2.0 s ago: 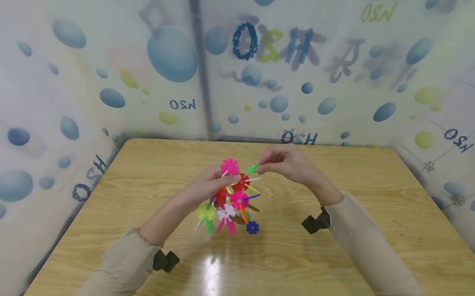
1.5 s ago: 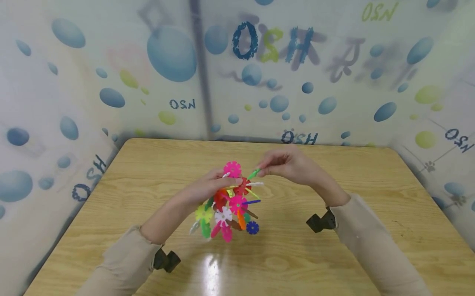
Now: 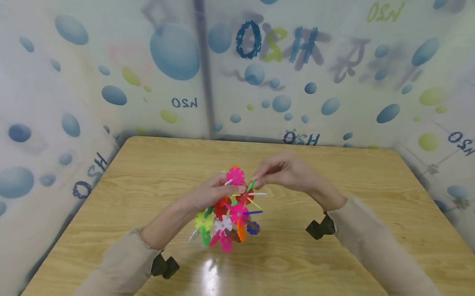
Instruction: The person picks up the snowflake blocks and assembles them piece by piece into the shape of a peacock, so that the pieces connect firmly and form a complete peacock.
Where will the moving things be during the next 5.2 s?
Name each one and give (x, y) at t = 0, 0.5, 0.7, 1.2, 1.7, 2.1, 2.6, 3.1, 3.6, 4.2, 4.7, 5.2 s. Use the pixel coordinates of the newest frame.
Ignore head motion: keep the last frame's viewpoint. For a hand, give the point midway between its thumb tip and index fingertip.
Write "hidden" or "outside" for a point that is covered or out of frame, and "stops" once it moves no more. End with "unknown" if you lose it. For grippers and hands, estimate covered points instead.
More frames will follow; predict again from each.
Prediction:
multicolored snowflake block assembly: (228, 210) (210, 194) (212, 195) (223, 205) (224, 207) (223, 207) (222, 209) (225, 209) (206, 199) (212, 208) (229, 211) (233, 213)
light green snowflake block: (252, 186) (226, 165) (229, 166) (247, 176) (249, 176) (248, 177) (251, 181) (253, 181) (230, 169) (242, 184) (257, 186) (263, 189)
light green snowflake block: hidden (240, 207) (241, 194) (244, 157) (245, 163) (247, 167) (245, 172) (247, 172) (225, 164) (239, 176) (254, 179) (260, 181)
left hand: (238, 191) (215, 173) (219, 171) (227, 166) (232, 167) (232, 167) (234, 170) (236, 170) (214, 164) (227, 172) (241, 174) (248, 176)
right hand: (249, 182) (233, 197) (232, 202) (242, 161) (247, 164) (250, 168) (250, 172) (247, 174) (228, 179) (233, 178) (254, 167) (257, 172)

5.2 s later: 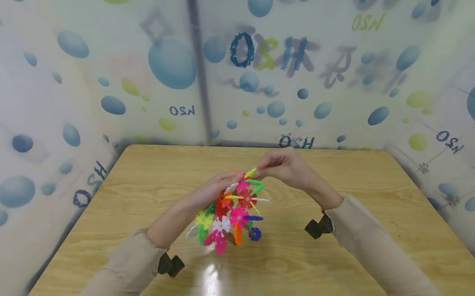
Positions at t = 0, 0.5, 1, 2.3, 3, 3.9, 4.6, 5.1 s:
multicolored snowflake block assembly: (229, 211) (260, 192) (281, 198) (279, 204) stops
light green snowflake block: (258, 190) (270, 170) hidden hidden hidden hidden hidden hidden
light green snowflake block: (255, 183) (265, 165) hidden hidden hidden hidden hidden hidden
yellow snowflake block: (251, 173) (259, 159) (271, 170) (270, 180) hidden hidden hidden hidden
pink snowflake block: hidden hidden (215, 200) (215, 200) (217, 199) (240, 183) (243, 186) (245, 182)
left hand: (244, 178) (255, 169) (264, 180) (219, 181) (211, 201) (234, 179) (211, 209) (212, 206)
right hand: (252, 174) (266, 159) (271, 178) (269, 174) (229, 198) (233, 178) (236, 183) (241, 183)

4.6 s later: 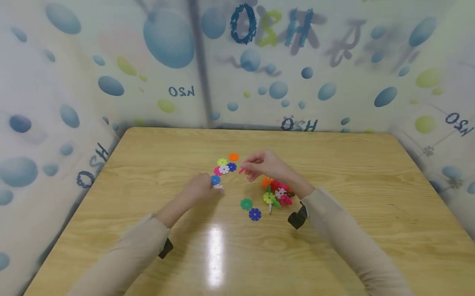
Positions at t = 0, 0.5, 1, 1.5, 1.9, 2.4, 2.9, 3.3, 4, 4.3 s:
pink snowflake block: (243, 170) (245, 166) (248, 165) (251, 162) (249, 161) (251, 157) (252, 156) (253, 156) (248, 153) (248, 154)
white snowflake block: (218, 187) (217, 187) (232, 174) (238, 170) (239, 168) (241, 167) (247, 167) stops
left hand: (211, 192) (213, 190) (232, 179) (237, 176) (238, 173) (240, 174) (248, 174) (249, 175) (245, 174) (245, 176)
right hand: (237, 168) (241, 167) (245, 163) (248, 162) (247, 162) (249, 159) (250, 156) (250, 158) (240, 151) (240, 153)

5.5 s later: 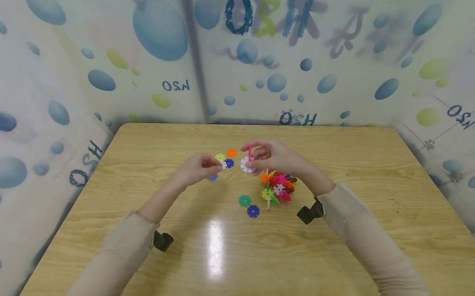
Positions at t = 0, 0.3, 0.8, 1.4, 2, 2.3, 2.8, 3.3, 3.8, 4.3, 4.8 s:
pink snowflake block: (250, 153) (250, 153) (251, 151) (253, 150) (255, 149) (255, 148) (254, 149) (255, 147) (255, 151) (252, 151) (250, 143)
light blue snowflake block: (213, 178) (213, 174) (213, 173) (232, 164) (234, 162) (235, 162) (236, 164) (234, 162) (237, 164) (235, 167) (238, 163)
left hand: (217, 169) (206, 178) (208, 177) (228, 169) (230, 166) (230, 166) (233, 168) (231, 167) (234, 169) (232, 170) (237, 168)
right hand: (241, 158) (241, 158) (243, 155) (244, 152) (245, 151) (245, 150) (244, 152) (245, 151) (247, 154) (240, 157) (241, 144)

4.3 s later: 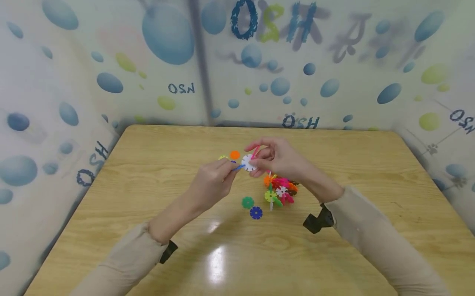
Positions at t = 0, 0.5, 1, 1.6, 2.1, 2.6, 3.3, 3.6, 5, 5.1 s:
pink snowflake block: (256, 152) (255, 145) (244, 149) (244, 144) (242, 143) (234, 140) (237, 140) (236, 140) (241, 149) (242, 149)
white snowflake block: (249, 162) (252, 157) (242, 160) (245, 157) (242, 156) (235, 150) (237, 151) (237, 151) (239, 161) (239, 161)
light blue snowflake block: (239, 168) (242, 164) (233, 167) (235, 164) (232, 164) (227, 160) (229, 159) (230, 160) hidden hidden
dark green snowflake block: (248, 202) (248, 202) (248, 202) (246, 202) (245, 199) (248, 165) (252, 155) (251, 156) (245, 162) (246, 161)
left hand: (236, 170) (242, 169) (235, 160) (236, 157) (233, 157) (227, 151) (229, 150) (230, 152) (232, 158) (233, 159)
right hand: (244, 158) (246, 145) (247, 153) (242, 202) (242, 199) (248, 168) (250, 158) (248, 159) (245, 169) (246, 168)

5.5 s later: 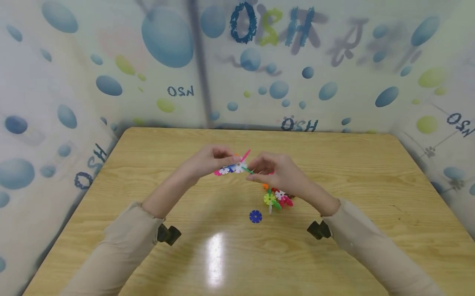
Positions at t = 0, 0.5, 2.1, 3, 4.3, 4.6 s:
pink snowflake block: (246, 155) (255, 156) (265, 155) (261, 153) hidden hidden
white snowflake block: (240, 166) (248, 164) (257, 162) (254, 161) hidden hidden
light blue snowflake block: hidden (239, 165) (248, 162) (245, 163) (245, 161) (257, 151)
dark green snowflake block: (248, 170) hidden (267, 170) (264, 168) hidden hidden
white snowflake block: (224, 170) (224, 170) (235, 166) (233, 167) (236, 162) (248, 151)
left hand: (234, 162) (229, 157) (234, 167) (239, 166) (237, 164) (250, 201)
right hand: (245, 174) (244, 167) (254, 164) (253, 152) (243, 162) (255, 154)

